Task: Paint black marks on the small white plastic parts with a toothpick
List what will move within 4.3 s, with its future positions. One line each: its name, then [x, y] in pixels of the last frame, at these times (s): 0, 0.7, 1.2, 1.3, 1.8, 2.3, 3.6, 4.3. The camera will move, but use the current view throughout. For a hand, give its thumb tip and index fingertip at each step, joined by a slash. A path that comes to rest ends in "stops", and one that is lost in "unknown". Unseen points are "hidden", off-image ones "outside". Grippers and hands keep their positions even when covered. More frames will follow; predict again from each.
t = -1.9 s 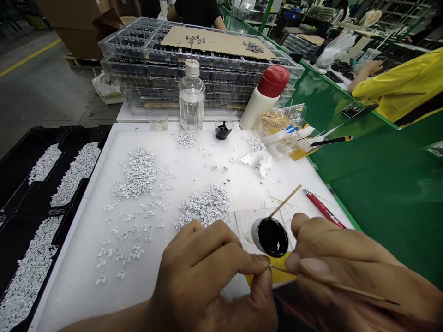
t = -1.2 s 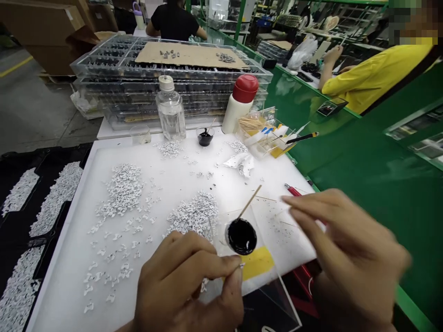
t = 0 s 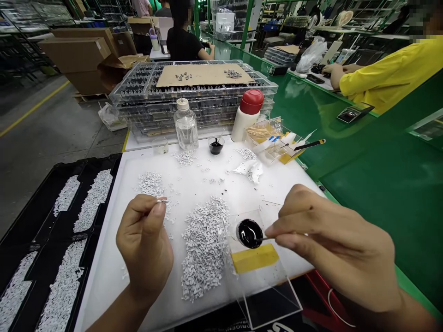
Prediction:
small white plastic part: [162, 200] [162, 200] [156, 193] [157, 192] [157, 195] [166, 195] stops
wooden stirring stick: [267, 238] [272, 225] stops
clear plastic bottle: [186, 127] [186, 127] [186, 127] [184, 128] [206, 112] [273, 171] [288, 154] [269, 156]
left hand: [164, 200]/[156, 211] [163, 198]/[157, 206] [152, 191]/[151, 201] [150, 190]/[151, 199] [151, 192]/[153, 202] [165, 195]/[161, 203] [162, 193]/[163, 201] [160, 193]/[160, 201]
right hand: [269, 224]/[262, 229] [291, 226]/[272, 207] [189, 121]/[193, 114] [181, 119]/[185, 112] [193, 106]/[197, 88] [269, 180]/[268, 149] [280, 169]/[269, 170] [266, 170]/[264, 147]

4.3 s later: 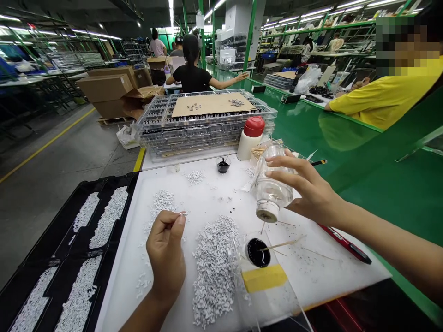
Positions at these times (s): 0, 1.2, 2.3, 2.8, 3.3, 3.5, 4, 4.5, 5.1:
wooden stirring stick: [280, 245] [280, 245] [273, 248] [269, 254] [273, 243] [271, 243] [268, 241] [274, 255] [269, 246]
clear plastic bottle: [272, 182] [204, 149] stops
left hand: [178, 213]/[177, 220] [169, 210]/[171, 217] [182, 213]/[182, 220] [183, 213]/[181, 220] [184, 213]/[182, 220] [185, 213]/[182, 220] stops
right hand: [271, 192]/[267, 174] [202, 143]/[206, 136] [286, 247]/[277, 245] [284, 253]/[273, 253] [291, 247]/[280, 247] [286, 246]/[278, 245] [273, 231]/[271, 238] [283, 247]/[276, 250] [283, 250]/[277, 250]

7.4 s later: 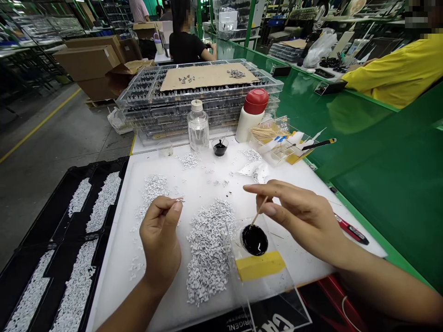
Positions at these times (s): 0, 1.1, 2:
small white plastic part: [179, 199] [176, 200] [251, 279]
thin pointed toothpick: [276, 235] [276, 235] [295, 217]
left hand: [178, 201]/[176, 207] [178, 200]/[171, 207] [239, 270]/[243, 280]
right hand: [259, 205]/[243, 190] [278, 219]/[278, 221] [293, 220]/[283, 219]

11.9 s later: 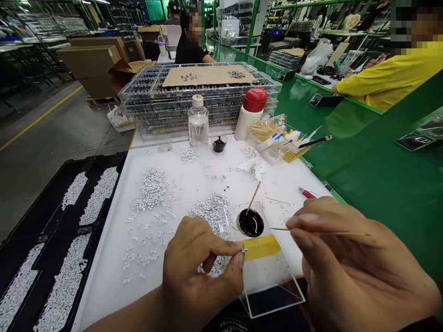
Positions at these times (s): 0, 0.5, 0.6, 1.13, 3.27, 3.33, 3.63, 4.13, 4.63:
small white plastic part: [244, 250] [250, 248] [251, 248] [254, 249] hidden [253, 251] stops
thin pointed toothpick: [320, 231] [298, 231] [297, 230] [285, 228] [300, 202] [302, 202] [297, 201] [322, 214] [286, 227]
left hand: [228, 244]/[236, 256] [235, 238]/[242, 252] stops
right hand: [287, 229]/[299, 221] [272, 232]/[269, 219] [271, 233]/[264, 220] [265, 227]/[258, 221] [299, 205]/[303, 197] [302, 206]/[300, 196] [307, 205]/[293, 202] [311, 215]/[312, 209] [260, 229]/[263, 217]

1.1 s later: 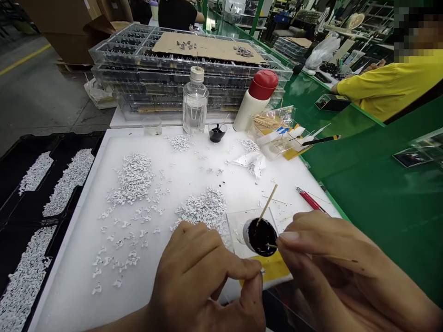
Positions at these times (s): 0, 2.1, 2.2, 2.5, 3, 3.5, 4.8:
thin pointed toothpick: [314, 254] [312, 209] [314, 209] [312, 209] [361, 237] [320, 257] [330, 281]
right hand: [279, 244]/[277, 242] [312, 213]/[317, 203] [314, 214]/[312, 202] [327, 216]/[306, 209] [344, 236]/[345, 227] [273, 247]/[290, 241] [277, 270]/[297, 263]

